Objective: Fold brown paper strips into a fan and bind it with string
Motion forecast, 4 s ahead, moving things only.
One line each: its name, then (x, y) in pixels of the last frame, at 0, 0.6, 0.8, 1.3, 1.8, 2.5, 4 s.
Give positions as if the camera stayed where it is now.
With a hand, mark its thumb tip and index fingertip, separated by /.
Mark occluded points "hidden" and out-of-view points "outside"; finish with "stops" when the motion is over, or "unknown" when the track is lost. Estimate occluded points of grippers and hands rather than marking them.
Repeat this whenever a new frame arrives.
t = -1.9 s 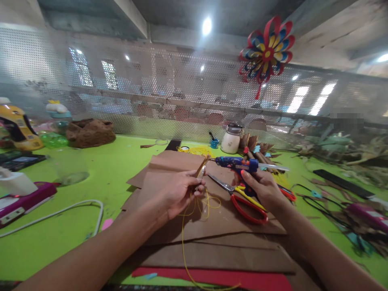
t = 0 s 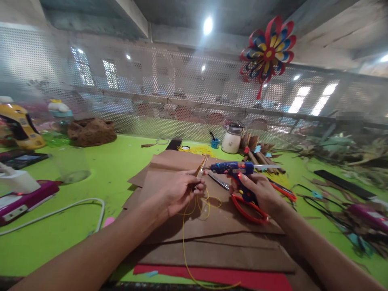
folded brown paper fan: (202, 168) (204, 168) (203, 168) (206, 168) (204, 167) (196, 168) (210, 173)
blue hot glue gun: (238, 170) (250, 160) (239, 166) (250, 159) (247, 162) (229, 167) (243, 171)
left hand: (204, 181)/(207, 175) (206, 183)/(209, 175) (206, 182)/(209, 175) (207, 184)/(210, 177) (204, 182)/(207, 175) (198, 182)/(201, 174) (211, 176)/(213, 185)
right hand: (238, 177)/(236, 188) (251, 165)/(241, 168) (243, 172)/(236, 180) (251, 164)/(241, 166) (244, 165)/(240, 171) (232, 169)/(232, 167) (213, 166)/(212, 159)

